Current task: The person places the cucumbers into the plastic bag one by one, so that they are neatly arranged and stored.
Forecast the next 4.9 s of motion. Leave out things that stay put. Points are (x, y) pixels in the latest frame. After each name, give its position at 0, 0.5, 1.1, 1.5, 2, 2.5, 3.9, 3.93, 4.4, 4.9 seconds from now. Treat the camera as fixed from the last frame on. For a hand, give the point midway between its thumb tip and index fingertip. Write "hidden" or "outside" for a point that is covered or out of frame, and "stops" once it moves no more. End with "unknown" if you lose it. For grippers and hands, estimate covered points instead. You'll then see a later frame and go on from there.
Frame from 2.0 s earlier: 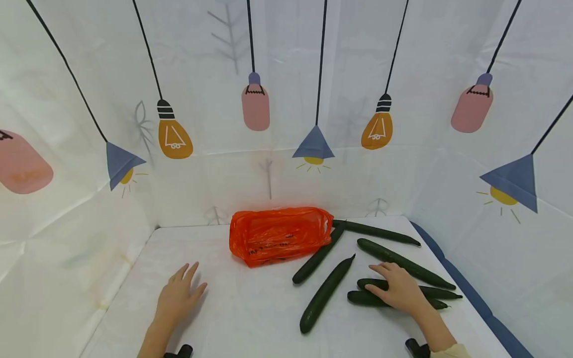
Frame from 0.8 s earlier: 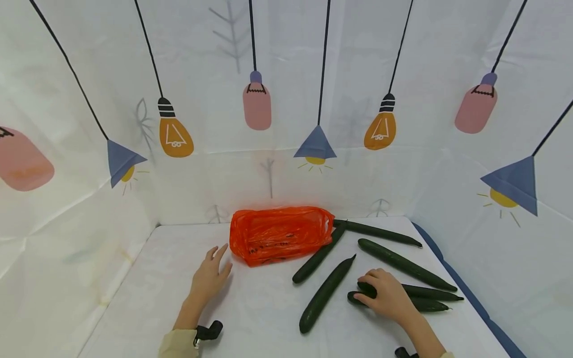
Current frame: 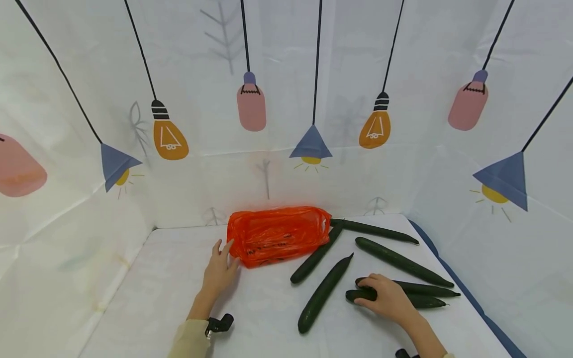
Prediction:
slim dark green cucumber: (396, 299) (396, 299) (396, 299) (396, 300) (397, 301) (397, 303) (349, 260) (347, 258) (320, 238) (299, 230)
left hand: (234, 253) (237, 249) (238, 243) stops
right hand: (360, 299) (367, 301) (376, 298) (380, 305) (383, 308) (383, 309) (337, 262) (335, 260) (309, 243) (290, 235)

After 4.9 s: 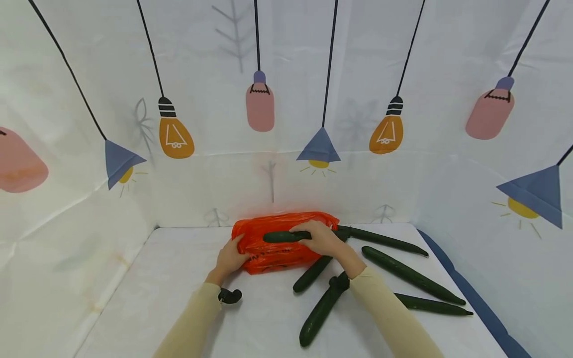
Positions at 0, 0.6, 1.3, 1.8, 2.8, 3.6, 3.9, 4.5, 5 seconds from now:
slim dark green cucumber: (305, 236) (292, 231) (285, 228) (282, 224) (285, 233) (283, 240) (283, 237) stops
right hand: (295, 240) (281, 236) (274, 231) (271, 229) (275, 236) (272, 243) (272, 240) stops

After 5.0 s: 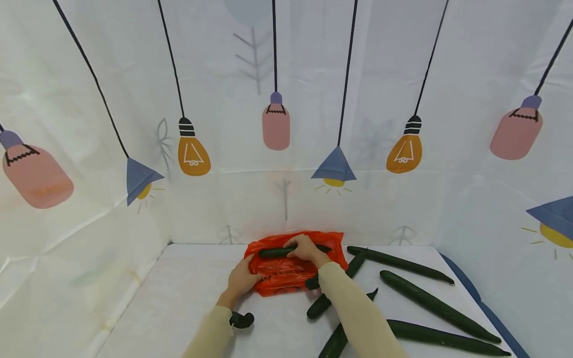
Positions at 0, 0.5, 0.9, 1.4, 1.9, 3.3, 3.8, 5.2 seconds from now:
dark green cucumber: (446, 339) (446, 339) (446, 339) (446, 339) (446, 339) (445, 338) (443, 336) (405, 313)
left hand: (257, 268) (257, 268) (257, 268) (257, 267) (254, 265) (248, 252) (252, 261) (253, 260)
right hand: (285, 254) (286, 256) (286, 255) (296, 251) (332, 260) (425, 336) (425, 339) (391, 314)

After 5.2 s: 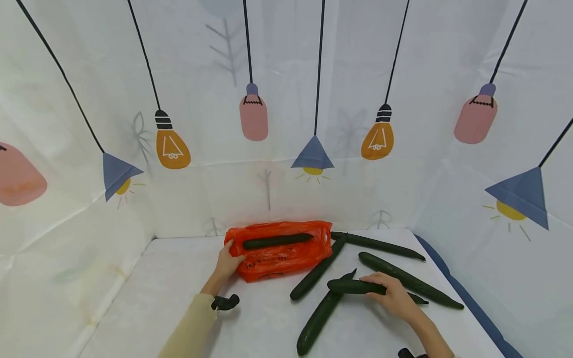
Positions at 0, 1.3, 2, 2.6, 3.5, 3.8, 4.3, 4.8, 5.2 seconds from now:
dark green cucumber: (378, 289) (345, 271) (331, 266) (319, 258) (309, 251) (305, 247) (296, 240) (286, 235) (280, 233)
right hand: (367, 292) (334, 274) (319, 269) (309, 262) (297, 255) (292, 250) (283, 244) (275, 240) (268, 237)

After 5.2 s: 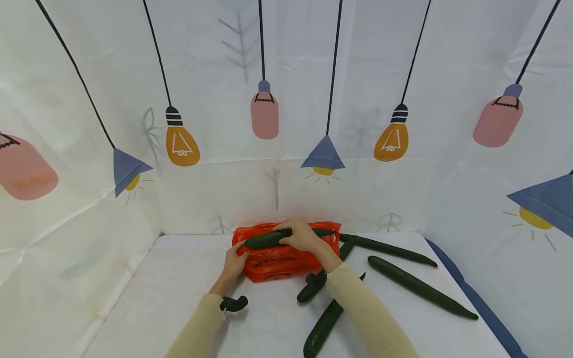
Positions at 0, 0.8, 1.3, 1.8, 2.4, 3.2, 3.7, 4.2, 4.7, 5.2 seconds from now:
dark green cucumber: (289, 235) (287, 236) (289, 237) (287, 239) (289, 241) (289, 244) (289, 245) (289, 245) stops
right hand: (276, 238) (273, 240) (274, 242) (273, 243) (276, 244) (275, 247) stops

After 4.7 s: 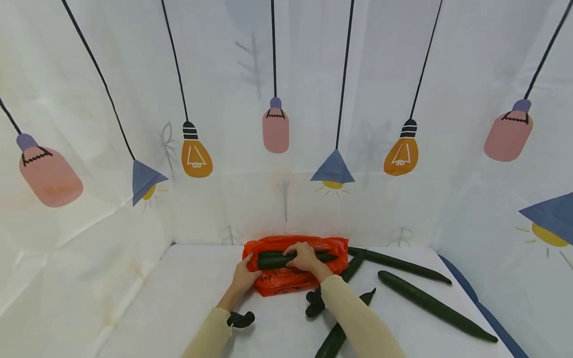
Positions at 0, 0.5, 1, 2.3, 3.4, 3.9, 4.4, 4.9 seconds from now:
thick dark green cucumber: (339, 334) (339, 334) (339, 334) (339, 334) (341, 330) (341, 330) (337, 327) (332, 317)
right hand: (284, 262) (285, 263) (292, 266) (335, 305) (345, 325) (344, 335) (339, 331) (335, 322)

